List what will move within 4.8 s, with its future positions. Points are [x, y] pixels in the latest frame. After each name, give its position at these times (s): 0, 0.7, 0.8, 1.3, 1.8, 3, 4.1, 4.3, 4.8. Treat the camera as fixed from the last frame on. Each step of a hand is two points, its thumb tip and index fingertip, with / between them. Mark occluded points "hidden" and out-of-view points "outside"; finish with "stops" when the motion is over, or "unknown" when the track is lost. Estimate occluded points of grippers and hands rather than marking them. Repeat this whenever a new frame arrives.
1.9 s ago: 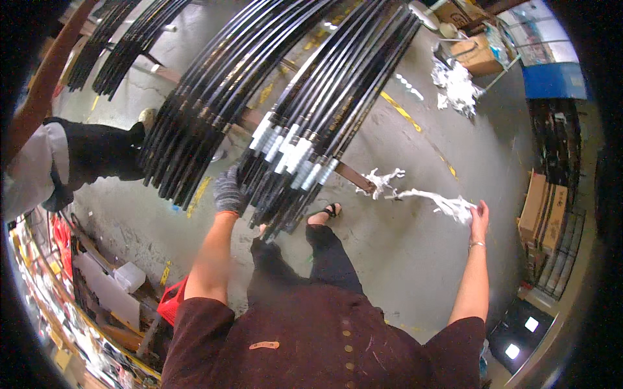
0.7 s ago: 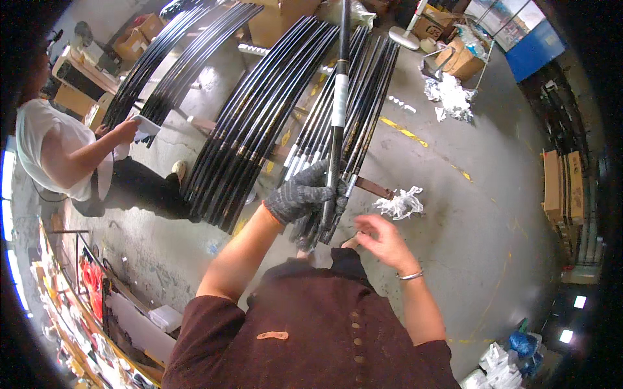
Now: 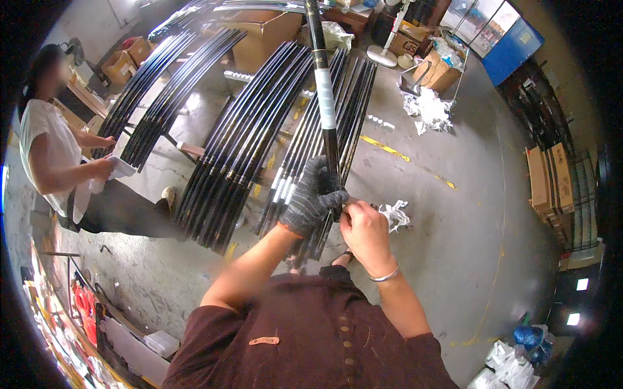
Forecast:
black fishing rod with gold markings: [321, 63] [294, 63] [293, 63] [291, 66] [312, 81] [309, 92] [390, 102] [391, 99] [389, 104]
left hand: [345, 197]/[334, 163] [346, 189]/[330, 159] [346, 189]/[329, 159] [349, 195]/[334, 164] [341, 215]/[345, 184] [327, 201]/[325, 161] [354, 199]/[347, 160] [359, 196]/[351, 154] [357, 195]/[358, 161]
right hand: [347, 216]/[350, 213] [352, 210]/[353, 206] [354, 208]/[354, 205] [344, 215]/[353, 213] [353, 207]/[360, 210] [413, 212]/[412, 214] [354, 187]/[358, 187] [356, 192]/[363, 195] [348, 186]/[355, 182]

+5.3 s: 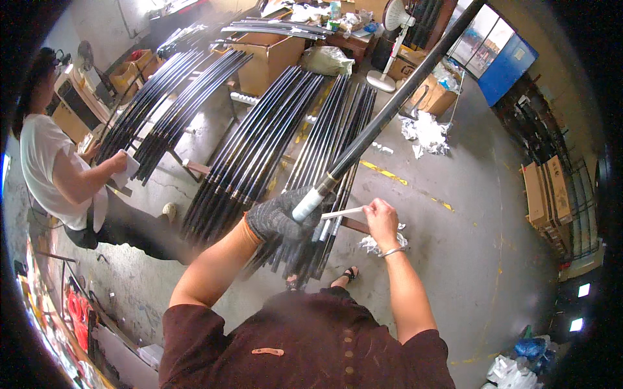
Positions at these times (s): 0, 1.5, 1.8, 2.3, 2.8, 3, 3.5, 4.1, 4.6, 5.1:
black fishing rod with gold markings: [358, 146] [241, 165] hidden hidden hidden hidden hidden hidden hidden hidden
black fishing rod with white taped band: hidden [296, 160] [296, 160] [293, 157] [320, 128] [340, 109] [363, 98] [346, 98] [352, 114] [338, 115]
white tape strip: [342, 212] hidden hidden hidden [381, 272] [359, 240] [336, 257] [350, 265] [351, 267] [373, 276]
left hand: [301, 239]/[331, 199] [231, 206]/[229, 195] [265, 229]/[259, 218] [272, 239]/[270, 233] [293, 243]/[304, 210] [301, 226]/[315, 200] [343, 219]/[346, 192] [349, 233]/[352, 194] [326, 223]/[336, 190] [316, 203]/[320, 185]
right hand: [366, 208]/[373, 210] [414, 360]/[414, 365] [418, 362]/[418, 367] [422, 341]/[423, 346] [386, 248]/[382, 246] [359, 233]/[355, 226] [336, 242]/[344, 242] [361, 246]/[363, 250] [365, 248]/[369, 253] [406, 262]/[409, 260]

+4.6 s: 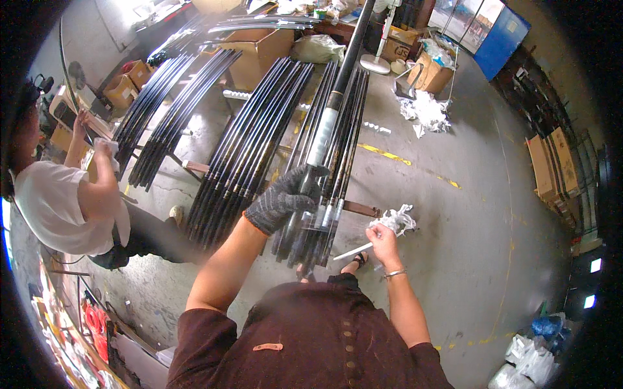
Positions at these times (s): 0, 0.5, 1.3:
black fishing rod with white taped band: [337, 95] [324, 97] [371, 111]
white tape strip: [354, 251] [378, 260] [345, 245]
left hand: [315, 205]/[326, 172] [304, 186]/[309, 168] [336, 214]/[330, 173]
right hand: [367, 231]/[372, 235] [411, 243]/[414, 240] [339, 198]/[342, 198]

